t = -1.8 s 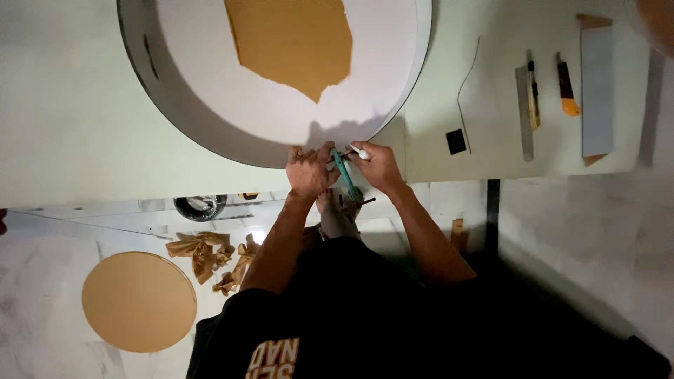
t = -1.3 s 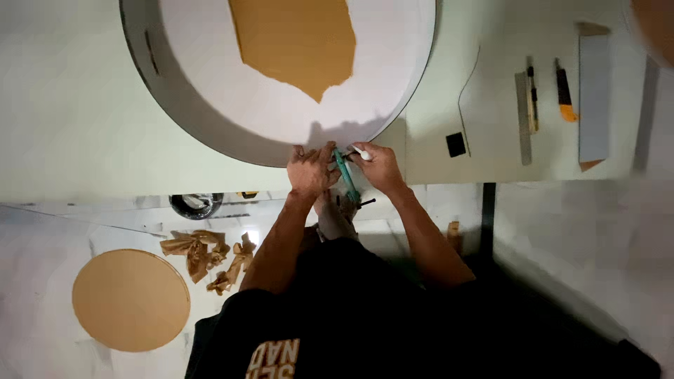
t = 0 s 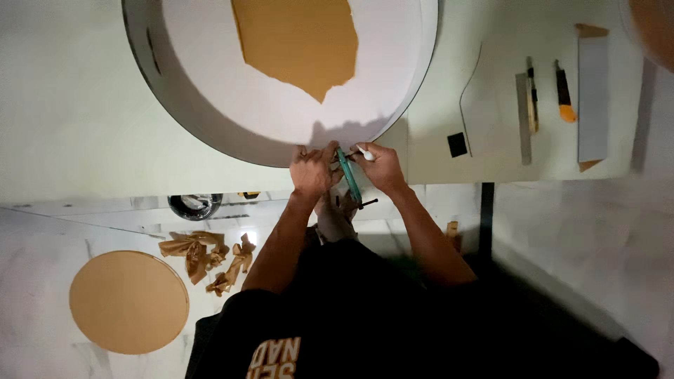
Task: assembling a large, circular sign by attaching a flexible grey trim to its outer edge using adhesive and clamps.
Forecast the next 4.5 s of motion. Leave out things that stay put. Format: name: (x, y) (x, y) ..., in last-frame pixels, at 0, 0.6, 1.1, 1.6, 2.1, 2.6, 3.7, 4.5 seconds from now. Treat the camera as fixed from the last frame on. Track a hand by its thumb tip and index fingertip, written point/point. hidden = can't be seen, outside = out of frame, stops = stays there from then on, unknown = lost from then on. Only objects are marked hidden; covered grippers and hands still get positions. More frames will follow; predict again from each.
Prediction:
small white glue bottle: (366, 154) (386, 154) (393, 133) (355, 123) (338, 123) (332, 122) (327, 125) (319, 127)
left hand: (338, 165)/(336, 142) (322, 162)/(336, 138) (276, 159)/(263, 137) (215, 170)/(195, 187) (247, 171)/(222, 171) (254, 145)/(229, 159) (268, 147)/(232, 161) (267, 146)/(231, 159)
right hand: (355, 155)/(353, 148) (377, 167)/(385, 149) (406, 129)/(397, 124) (356, 104)/(351, 110) (329, 104)/(329, 116) (321, 114)/(323, 126) (316, 121)/(319, 132) (311, 126)/(314, 134)

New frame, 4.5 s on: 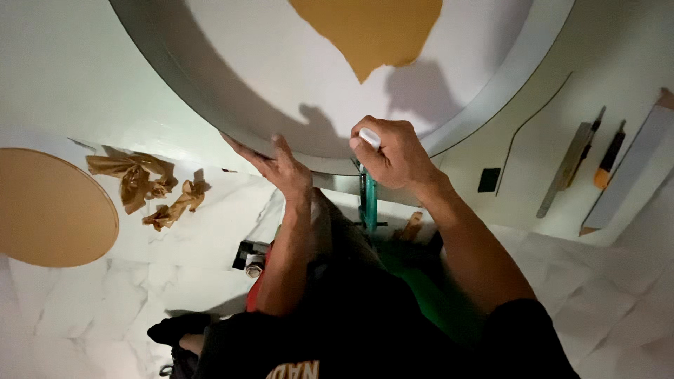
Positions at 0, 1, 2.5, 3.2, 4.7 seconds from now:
small white glue bottle: (369, 140) (486, 157) (433, 161) (424, 163) (492, 147)
left hand: (279, 128)/(223, 130) (326, 188)/(326, 144) (375, 155)/(383, 144) (379, 150)/(383, 146) (357, 169)/(384, 131)
right hand: (358, 137)/(356, 145) (504, 140)/(489, 140) (443, 148)/(432, 149) (431, 153)/(425, 153) (480, 142)/(492, 134)

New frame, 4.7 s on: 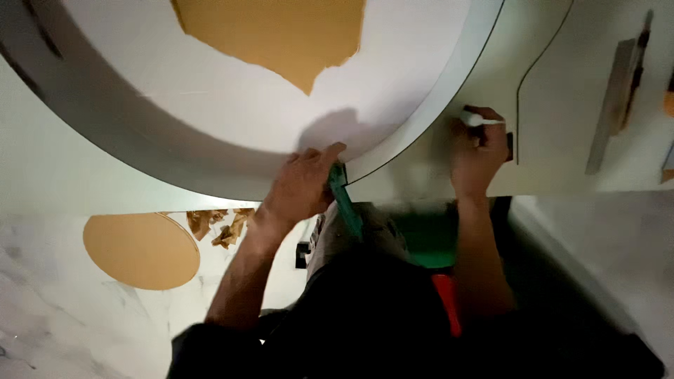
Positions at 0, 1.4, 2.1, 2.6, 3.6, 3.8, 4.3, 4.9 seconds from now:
left hand: (325, 186)/(338, 143) (333, 179)/(333, 153) (331, 186)/(332, 146) (332, 187)/(335, 154) (338, 182)/(344, 151) (340, 177)/(342, 144) (340, 184)/(346, 152) (338, 184)/(344, 163)
right hand: (462, 118)/(472, 106) (415, 200)/(419, 191) (371, 228)/(354, 238) (343, 237)/(353, 242) (342, 232)/(352, 242) (343, 234)/(349, 241) (344, 234)/(350, 240) (354, 229)/(355, 235)

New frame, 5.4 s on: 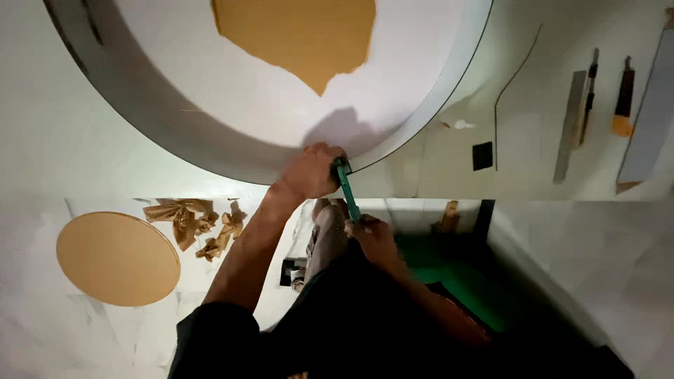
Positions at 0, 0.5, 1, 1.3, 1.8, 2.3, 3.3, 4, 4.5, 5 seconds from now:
left hand: (337, 176)/(344, 153) (338, 178)/(345, 160) (339, 176)/(345, 157) (330, 175)/(342, 153) (327, 180)/(332, 159) (324, 181)/(334, 155) (333, 176)/(339, 154) (333, 178)/(336, 133) (331, 181)/(345, 138) (336, 174)/(340, 145)
right hand: (354, 225)/(359, 232) (354, 228)/(356, 226) (343, 217)/(353, 229) (350, 222)/(352, 226) (343, 223)/(349, 233) (345, 230)/(345, 224) (353, 225)/(356, 216) (338, 209)/(337, 201) (347, 212)/(347, 206) (349, 211)/(350, 208)

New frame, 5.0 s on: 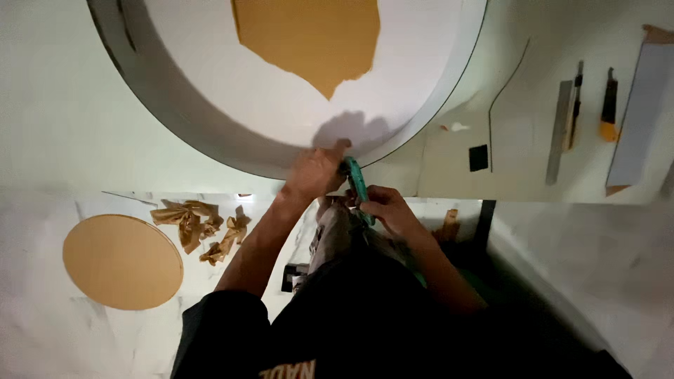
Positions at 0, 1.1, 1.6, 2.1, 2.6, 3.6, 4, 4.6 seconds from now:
left hand: (341, 171)/(346, 144) (333, 175)/(328, 175) (345, 175)/(332, 182) (341, 175)/(336, 181) (340, 174)/(342, 168) (342, 183)/(346, 151) (342, 178)/(345, 157) (344, 175)/(346, 149)
right hand: (355, 203)/(355, 201) (370, 201)/(366, 193) (366, 201)/(362, 192) (367, 199)/(364, 193) (362, 202)/(359, 196) (357, 204)/(356, 202) (361, 201)/(359, 199) (351, 198)/(351, 199)

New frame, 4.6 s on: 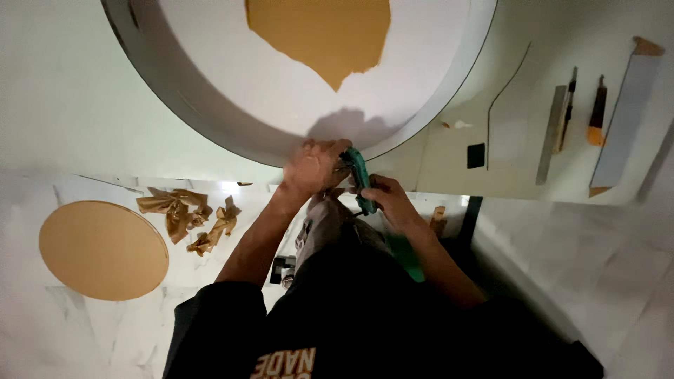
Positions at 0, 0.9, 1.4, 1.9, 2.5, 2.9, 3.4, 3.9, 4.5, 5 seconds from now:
left hand: (349, 166)/(352, 141) (348, 166)/(342, 159) (347, 171)/(341, 156) (350, 170)/(341, 157) (351, 167)/(353, 141) stops
right hand: (356, 189)/(355, 190) (367, 185)/(362, 188) (368, 186)/(361, 179) (403, 195)/(407, 189) (371, 200)/(355, 203) (362, 204)/(356, 206) (363, 219)/(369, 210) (361, 213)/(362, 217) (360, 210)/(359, 218) (359, 224)/(362, 207)

